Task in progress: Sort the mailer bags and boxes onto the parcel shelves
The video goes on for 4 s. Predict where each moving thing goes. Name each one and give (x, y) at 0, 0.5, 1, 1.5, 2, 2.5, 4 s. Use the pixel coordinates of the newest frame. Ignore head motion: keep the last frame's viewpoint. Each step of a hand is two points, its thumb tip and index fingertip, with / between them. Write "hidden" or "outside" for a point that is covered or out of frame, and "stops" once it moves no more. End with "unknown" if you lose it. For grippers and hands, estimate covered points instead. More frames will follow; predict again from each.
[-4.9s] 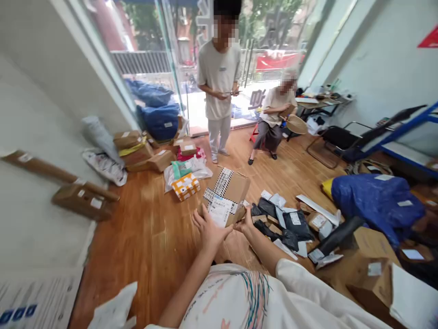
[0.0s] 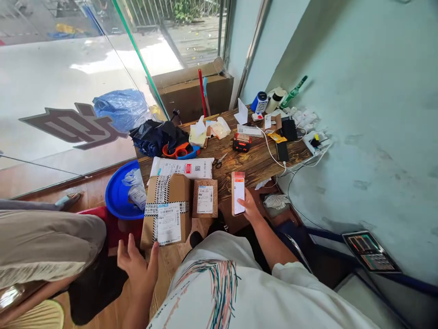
smartphone: (238, 193) (222, 240) (201, 237) (197, 236) (187, 246) (136, 273) (187, 239)
left hand: (158, 243)/(132, 235) (124, 296)/(111, 276) (109, 319)/(99, 294) (100, 324)/(92, 298) (106, 315)/(99, 291) (93, 325)/(89, 302) (146, 255)/(142, 234)
right hand: (237, 198)/(238, 189) (230, 236)/(223, 228) (213, 228)/(198, 223) (210, 227)/(198, 220) (201, 233)/(183, 231) (151, 250)/(136, 250) (194, 232)/(190, 222)

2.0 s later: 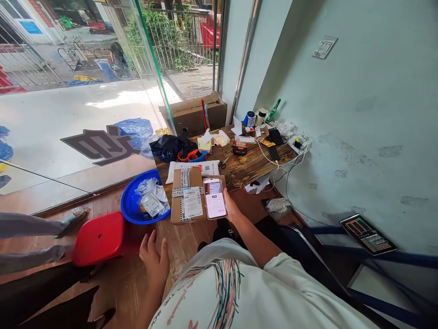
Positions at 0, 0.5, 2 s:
smartphone: (215, 198) (186, 208) (216, 187)
left hand: (165, 240)/(155, 231) (157, 248)/(149, 239) (194, 192)/(188, 183)
right hand: (224, 188)/(210, 191) (194, 193)/(182, 198) (220, 183)/(216, 180)

